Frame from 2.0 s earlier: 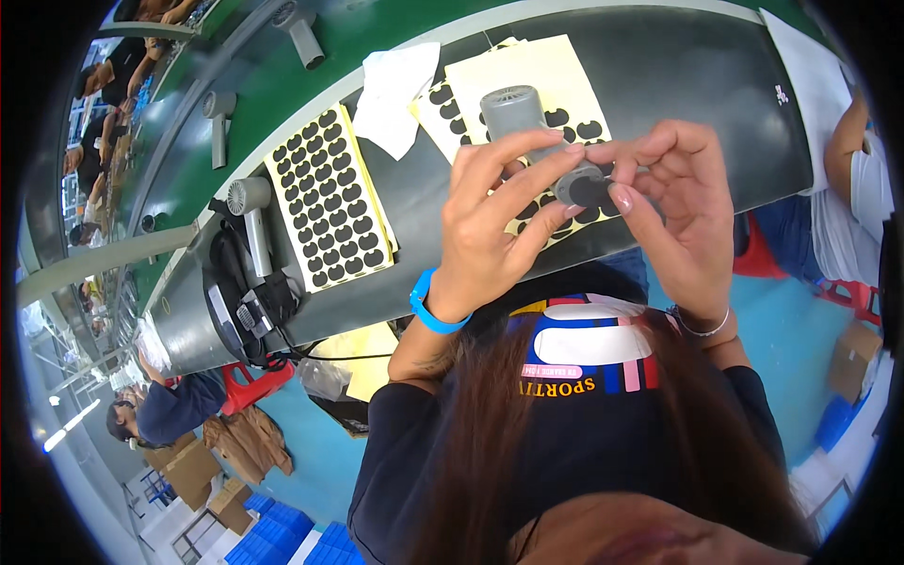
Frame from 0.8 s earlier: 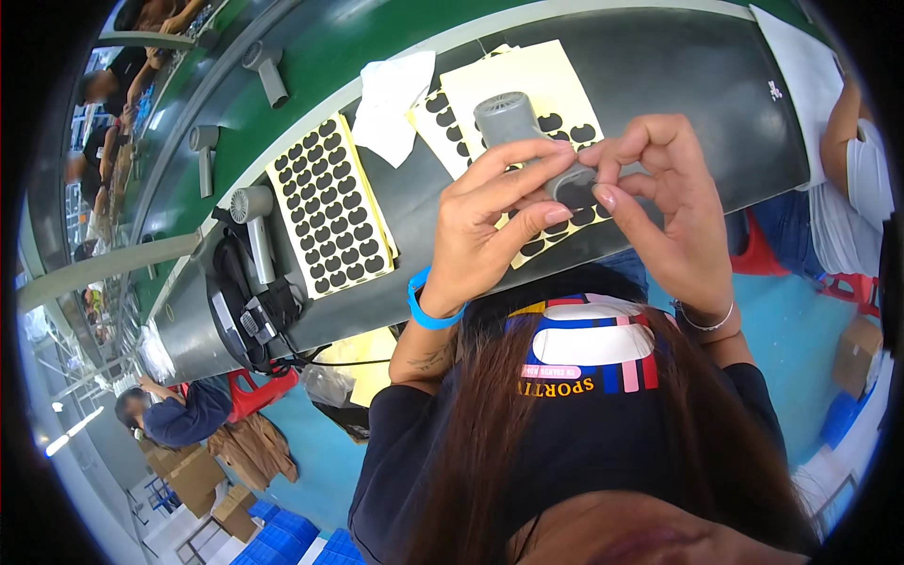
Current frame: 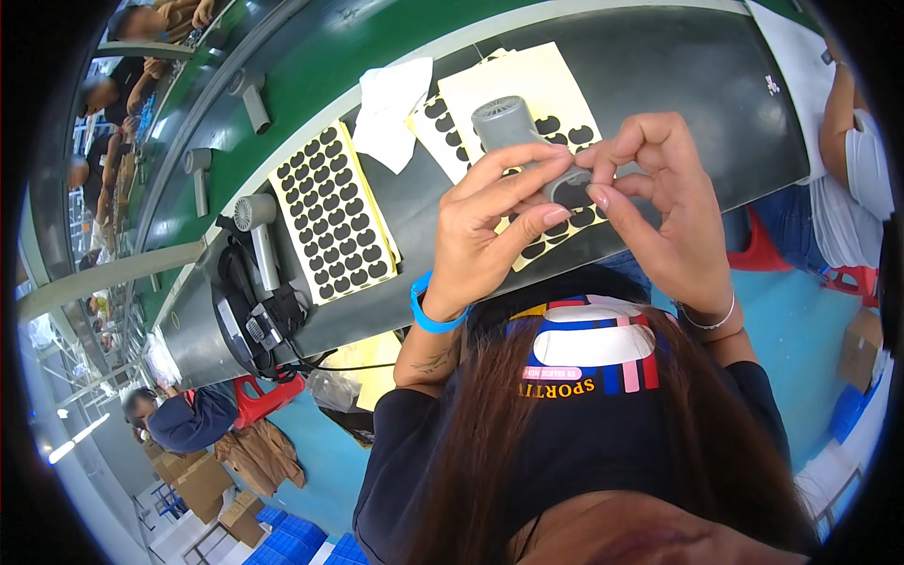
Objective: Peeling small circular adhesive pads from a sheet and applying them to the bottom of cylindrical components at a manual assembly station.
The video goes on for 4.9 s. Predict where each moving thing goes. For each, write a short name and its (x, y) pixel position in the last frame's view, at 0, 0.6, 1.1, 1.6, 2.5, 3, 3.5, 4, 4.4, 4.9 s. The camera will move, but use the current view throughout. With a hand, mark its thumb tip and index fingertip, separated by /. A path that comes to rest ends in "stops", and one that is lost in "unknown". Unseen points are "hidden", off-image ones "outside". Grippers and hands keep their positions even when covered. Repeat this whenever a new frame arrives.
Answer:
grey hair dryer housing: (523, 144) (518, 149) (527, 147) (511, 146) (458, 124) outside outside stops
black round adhesive pad: (572, 195) (568, 198) (577, 201) (560, 188) (494, 146) hidden hidden hidden hidden hidden
black round adhesive pad: hidden hidden hidden hidden hidden hidden hidden (513, 121) (633, 27) (621, 47)
left hand: (560, 211)/(564, 160) (548, 199)/(558, 166) (560, 193)/(571, 163) (540, 189)/(546, 159) (517, 163)/(488, 121) (523, 160)/(512, 114) (523, 198)/(476, 123) (534, 194)/(475, 116) (518, 105)/(479, 95) outside
right hand: (600, 193)/(610, 141) (588, 205)/(598, 154) (600, 190)/(621, 142) (608, 178)/(614, 117) (527, 157)/(485, 117) outside (516, 106)/(507, 93) (513, 122)/(513, 114) (640, 29)/(638, 19) (635, 46)/(637, 40)

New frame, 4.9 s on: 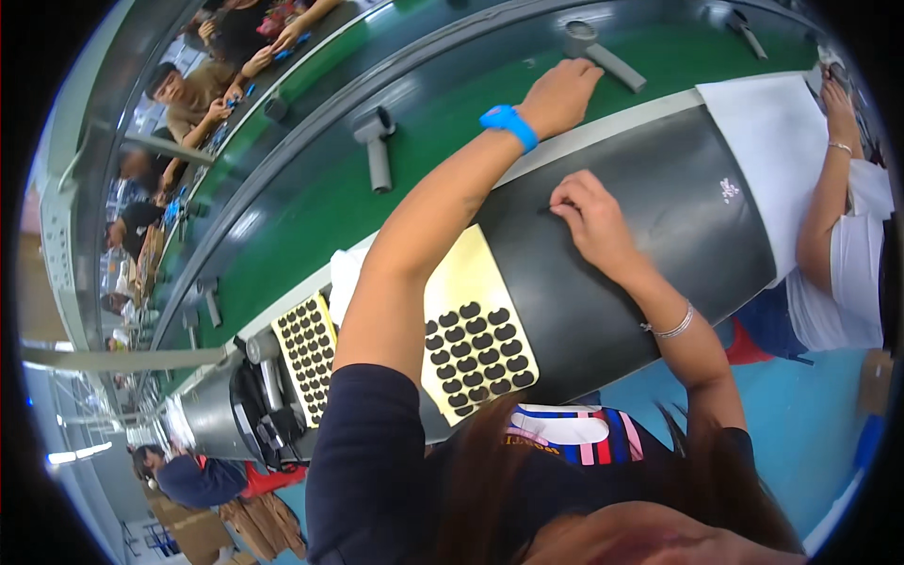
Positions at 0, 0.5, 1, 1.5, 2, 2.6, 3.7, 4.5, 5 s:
grey hair dryer housing: (600, 54) (565, 69) (393, 311) (340, 374) (351, 374) stops
black round adhesive pad: (545, 210) (563, 194) (565, 189) (461, 347) (456, 367) (449, 369) stops
left hand: (586, 94)/(599, 73) (577, 88)/(588, 67) (463, 278)/(424, 231) (431, 336)/(381, 317) (430, 359)/(427, 340) (451, 375)/(441, 339) (451, 375)/(443, 340) stops
right hand: (562, 203)/(561, 199) (578, 190)/(576, 183) (579, 185)/(584, 171) (477, 347)/(483, 319) (471, 370)/(474, 344) stops

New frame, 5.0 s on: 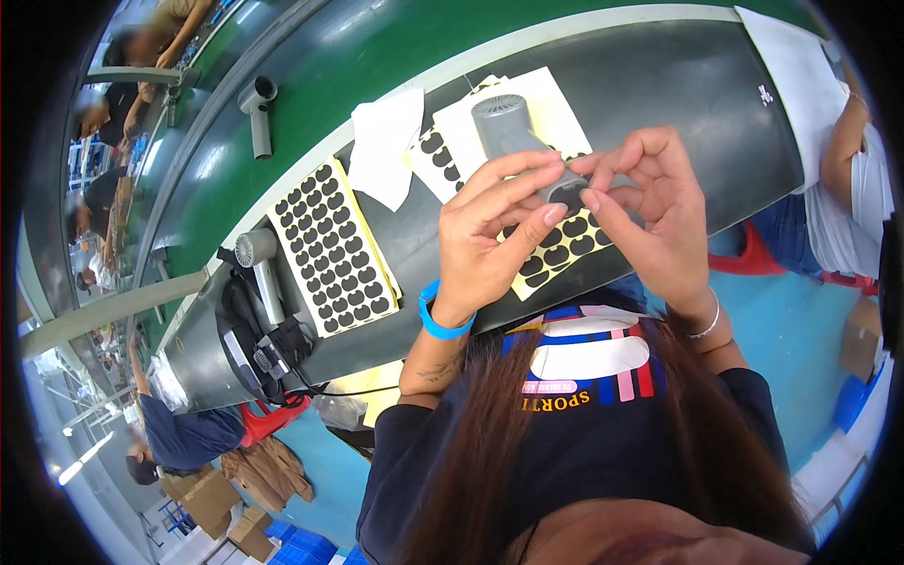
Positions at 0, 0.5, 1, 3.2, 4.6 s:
grey hair dryer housing: (520, 144) (522, 148) (501, 150) (336, 4) (336, 4)
black round adhesive pad: (568, 198) (572, 201) (548, 193) hidden hidden
left hand: (557, 212)/(560, 167) (560, 211)/(561, 174) (533, 199)/(536, 165) unknown
right hand: (591, 194)/(614, 160) (593, 194)/(611, 159) (590, 173)/(610, 139) unknown

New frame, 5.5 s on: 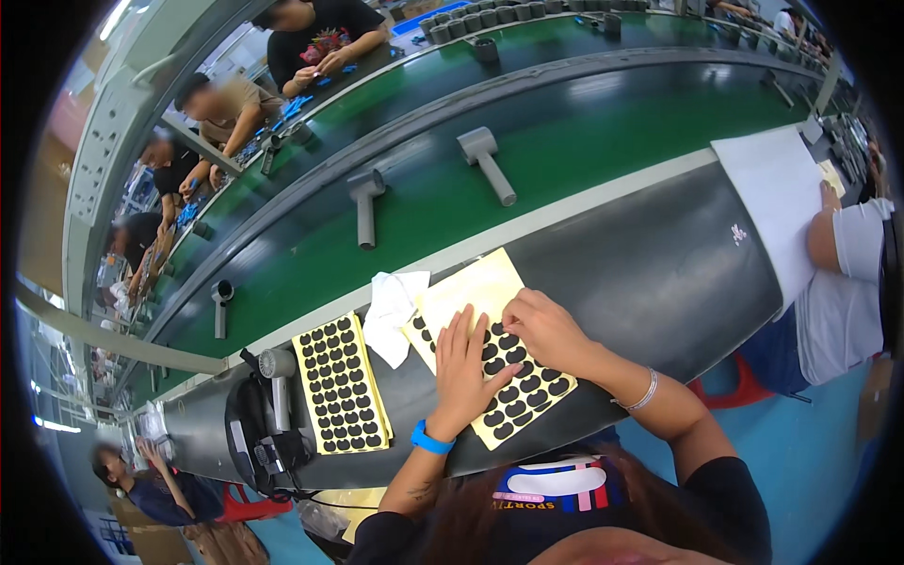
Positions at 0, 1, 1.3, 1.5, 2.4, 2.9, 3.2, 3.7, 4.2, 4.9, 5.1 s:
grey hair dryer housing: (487, 161) (487, 161) (487, 161) (487, 161) (395, 197) (416, 325) (404, 367) (399, 383) (396, 388) (410, 376) (411, 375)
black round adhesive pad: (500, 328) (495, 295) (498, 289) (504, 280) (534, 270) (541, 263) (546, 259) (502, 388) (476, 393) stops
left hand: (517, 368)/(483, 317) (500, 360)/(477, 319) (496, 358)/(476, 318) (499, 360)/(478, 319) (406, 207)/(387, 202) (450, 302)/(423, 276) (454, 352)/(432, 313) (474, 386)/(456, 352) (480, 407)/(467, 365) stops
right hand: (510, 329)/(511, 322) (511, 293)/(510, 284) (511, 287)/(509, 285) (518, 280)/(513, 277) (540, 272)/(537, 268) (548, 259)/(546, 255) (547, 258)/(545, 252) (519, 386)/(534, 349) (498, 390)/(508, 360) stops

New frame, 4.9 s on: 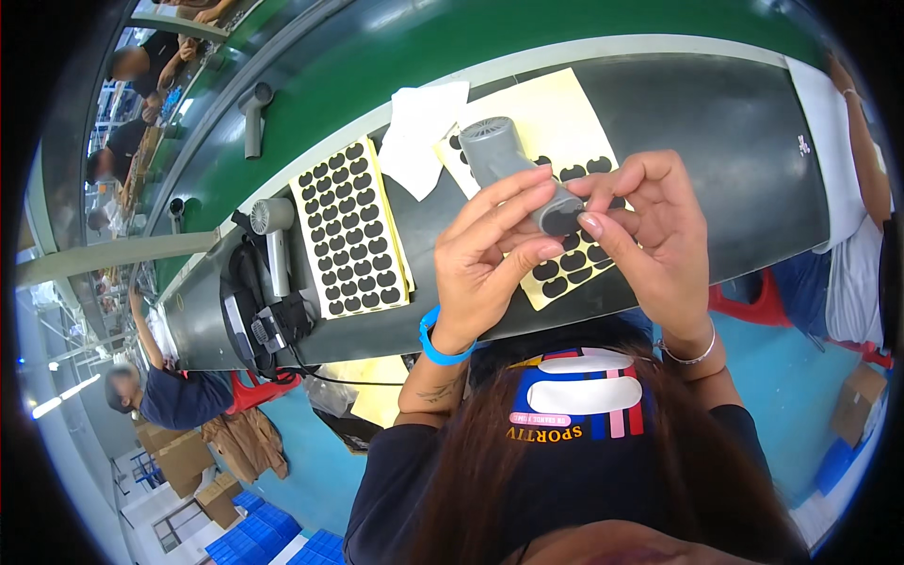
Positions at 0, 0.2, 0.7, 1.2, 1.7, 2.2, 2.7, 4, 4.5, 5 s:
grey hair dryer housing: (511, 167) (512, 166) (512, 168) (505, 172) (495, 178) (457, 185) (434, 182) outside stops
black round adhesive pad: (561, 222) (558, 222) (559, 222) (555, 222) (556, 226) (515, 221) (504, 215) hidden hidden hidden
left hand: (551, 243)/(547, 186) (551, 242)/(546, 184) (553, 241)/(548, 186) (551, 241)/(546, 185) (548, 235)/(548, 190) (495, 219)/(499, 188) (500, 222)/(492, 190) (554, 229)/(527, 166) (559, 236)/(523, 167) (566, 244)/(529, 177)
right hand: (589, 221)/(612, 184) (589, 220)/(611, 183) (584, 220)/(609, 183) (581, 223)/(605, 185) (585, 221)/(608, 180) (557, 214)/(530, 161) (541, 203)/(491, 171) (551, 37)/(514, 17) (581, 160)/(570, 141) (569, 164)/(569, 158)

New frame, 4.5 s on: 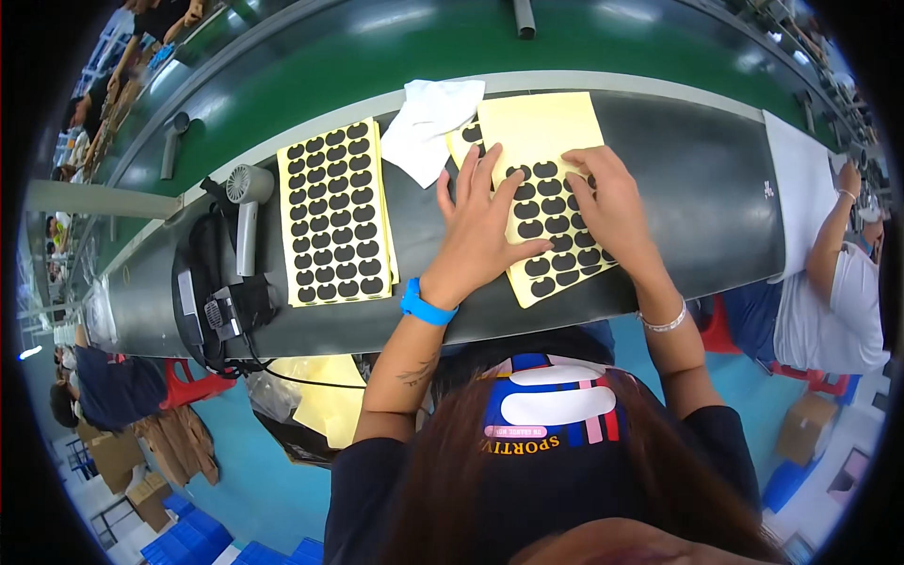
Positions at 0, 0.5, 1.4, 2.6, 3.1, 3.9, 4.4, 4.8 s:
partly used yellow sheets of black pads: (551, 195) (551, 195) (607, 197) (598, 194) (597, 202) stops
left hand: (544, 245)/(520, 176) (550, 253)/(523, 186) (594, 232)/(590, 176) (542, 160)/(531, 118) (527, 161)/(521, 116) (546, 154)/(546, 127) (541, 158)/(540, 135) (552, 153)/(553, 129)
right hand: (574, 177)/(568, 158) (562, 180)/(564, 174) (604, 121)/(618, 90) (679, 102)/(725, 77) unknown

